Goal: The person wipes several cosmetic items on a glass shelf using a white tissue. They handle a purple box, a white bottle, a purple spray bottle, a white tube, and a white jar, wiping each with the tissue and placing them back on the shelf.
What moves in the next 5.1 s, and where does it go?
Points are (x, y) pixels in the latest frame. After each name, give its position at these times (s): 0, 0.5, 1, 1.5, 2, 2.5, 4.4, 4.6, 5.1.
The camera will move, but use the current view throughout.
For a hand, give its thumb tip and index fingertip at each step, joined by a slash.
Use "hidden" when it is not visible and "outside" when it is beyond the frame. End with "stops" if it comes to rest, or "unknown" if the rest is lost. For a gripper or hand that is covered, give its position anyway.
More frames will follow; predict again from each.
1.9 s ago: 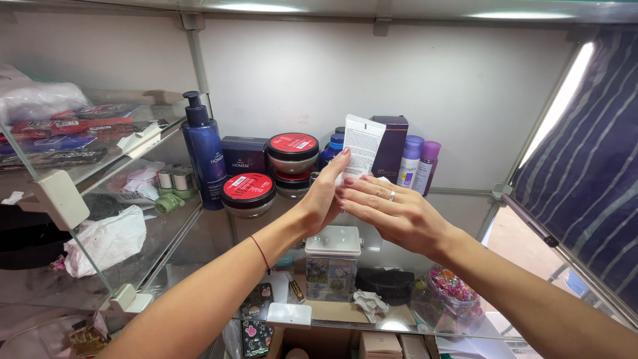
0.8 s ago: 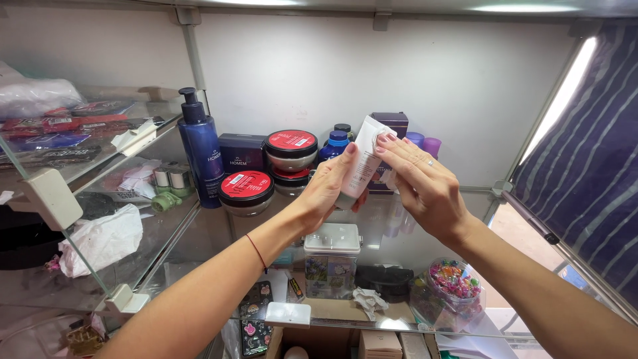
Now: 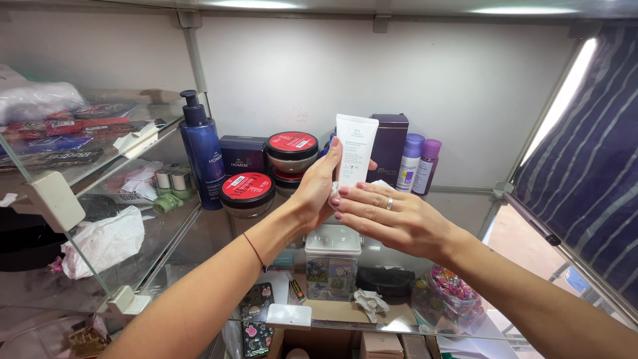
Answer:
white cosmetic tube: (353, 155) (344, 153) (347, 148) (387, 184) (476, 167) (459, 170) (453, 159) stops
white tissue: (377, 187) (381, 176) (404, 182) (422, 187) (501, 165) (477, 168) hidden hidden hidden
white roll-on bottle with green label: (297, 355) (297, 355) (297, 355) (297, 355) (297, 355) (297, 355) (297, 355) (297, 355) (321, 356)
left hand: (336, 141)/(364, 154) (332, 140)/(358, 152) (338, 134)/(357, 134) (389, 189)/(384, 165) (384, 190)/(382, 167) (382, 194)/(385, 174) (376, 222)/(377, 222) stops
right hand: (357, 224)/(335, 217) (358, 209)/(342, 207) (397, 184)/(383, 183) (404, 152)/(397, 159) (480, 136)/(480, 146) (474, 139)/(467, 147) outside outside/(290, 358) outside/(313, 354)

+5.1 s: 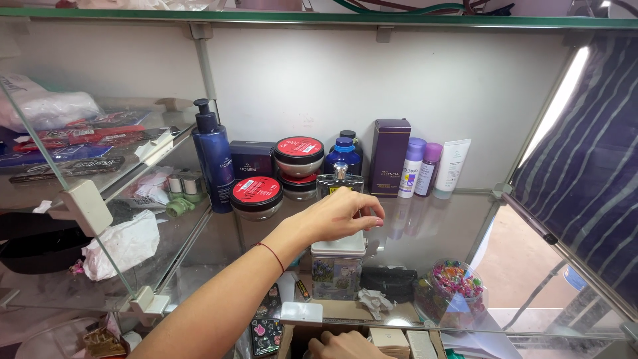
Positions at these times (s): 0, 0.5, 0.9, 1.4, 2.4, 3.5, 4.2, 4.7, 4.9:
white tissue: hidden hidden (427, 218) (422, 194) (374, 172) (410, 154) (392, 174) (393, 173) (422, 157)
white roll-on bottle with green label: (319, 349) (354, 345) (386, 214) (384, 216) (377, 220) (379, 219) (377, 189) (377, 183) (379, 172)
left hand: (380, 223)/(379, 224) (384, 205)/(387, 219) (375, 180)/(390, 194) (390, 241)/(385, 193) (361, 165)/(357, 164) (393, 201)/(374, 154) (397, 207)/(383, 173) (393, 202)/(377, 171) (386, 176)/(380, 156)
right hand: outside/(319, 350) (397, 347)/(387, 310) (387, 218)/(390, 195) (399, 155)/(387, 162) (363, 191)/(374, 146) (408, 150)/(414, 142) (397, 174)/(378, 165) (413, 172)/(387, 171) (430, 162)/(406, 151)

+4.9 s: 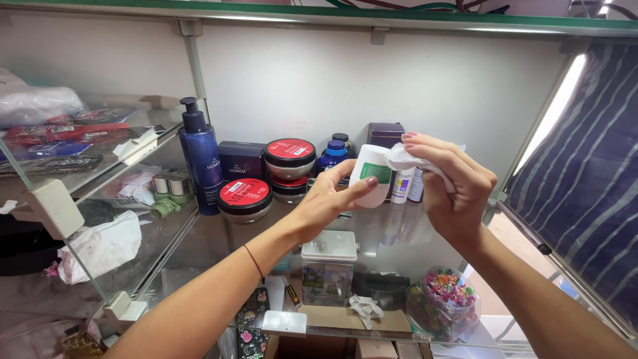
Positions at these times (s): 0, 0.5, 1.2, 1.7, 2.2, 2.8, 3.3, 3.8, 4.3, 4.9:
white tissue: (416, 162) (354, 184) (366, 158) (359, 165) (352, 176) (358, 155) (366, 192) (374, 198) (383, 203) (410, 190)
white roll-on bottle with green label: (371, 177) (357, 155) (357, 176) (355, 158) (350, 152) (357, 175) (333, 145) (359, 159) (364, 163) (360, 178)
left hand: (379, 180)/(374, 160) (338, 144)/(366, 148) (351, 146)/(369, 153) (338, 140)/(373, 152) (337, 138)/(370, 144) (348, 153)/(363, 148) (332, 142)/(333, 130) (379, 180)/(351, 136) (377, 186)/(356, 143) (382, 194)/(361, 159)
right hand: (424, 167)/(400, 155) (367, 199)/(347, 180) (383, 178)/(365, 149) (365, 198)/(342, 179) (360, 206)/(336, 188) (377, 182)/(362, 151) (378, 175)/(361, 155) (386, 169)/(367, 164) (387, 167)/(368, 171) (415, 141)/(396, 143)

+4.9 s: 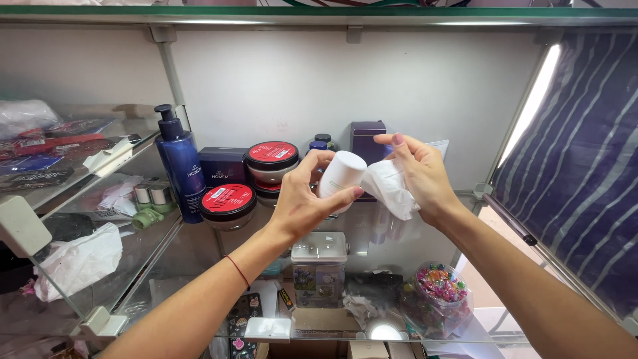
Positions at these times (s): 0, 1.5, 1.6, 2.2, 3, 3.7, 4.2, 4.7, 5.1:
white tissue: (392, 187) (475, 197) (474, 197) (472, 195) hidden hidden (419, 335) (416, 224) (425, 223)
white roll-on bottle with green label: (341, 177) (452, 184) stops
small peach and cream carton: hidden hidden hidden hidden hidden hidden (322, 324) (359, 206) (362, 187)
left hand: (361, 193)/(340, 158) (369, 222)/(361, 176) (369, 222)/(361, 177) (368, 226)/(363, 180) (362, 231)/(363, 225) (365, 236)/(368, 230) (361, 220)/(362, 220) (338, 170)/(358, 189) (355, 206)/(340, 159)
right hand: (393, 138)/(376, 141) (442, 180)/(466, 178) (442, 179)/(466, 177) (433, 173)/(461, 171) outside unknown

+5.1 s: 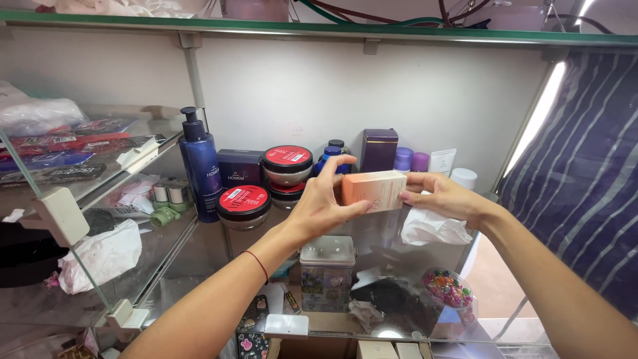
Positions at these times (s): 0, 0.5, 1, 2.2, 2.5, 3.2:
white tissue: (434, 227) (412, 237) (408, 237) (415, 243) (414, 243) (407, 251)
small peach and cream carton: (374, 191) (369, 195) (370, 204) (368, 219) (363, 206) (359, 199)
left hand: (368, 208)/(354, 163) (368, 211)/(370, 180) (376, 230)/(376, 185) (382, 254)/(370, 211) (374, 230)/(362, 190) (330, 196)/(356, 176)
right hand: (396, 192)/(386, 189) (377, 220)/(373, 178) (380, 213)/(373, 189) (379, 204)/(372, 203) (377, 204)/(374, 207) (372, 205)/(361, 213)

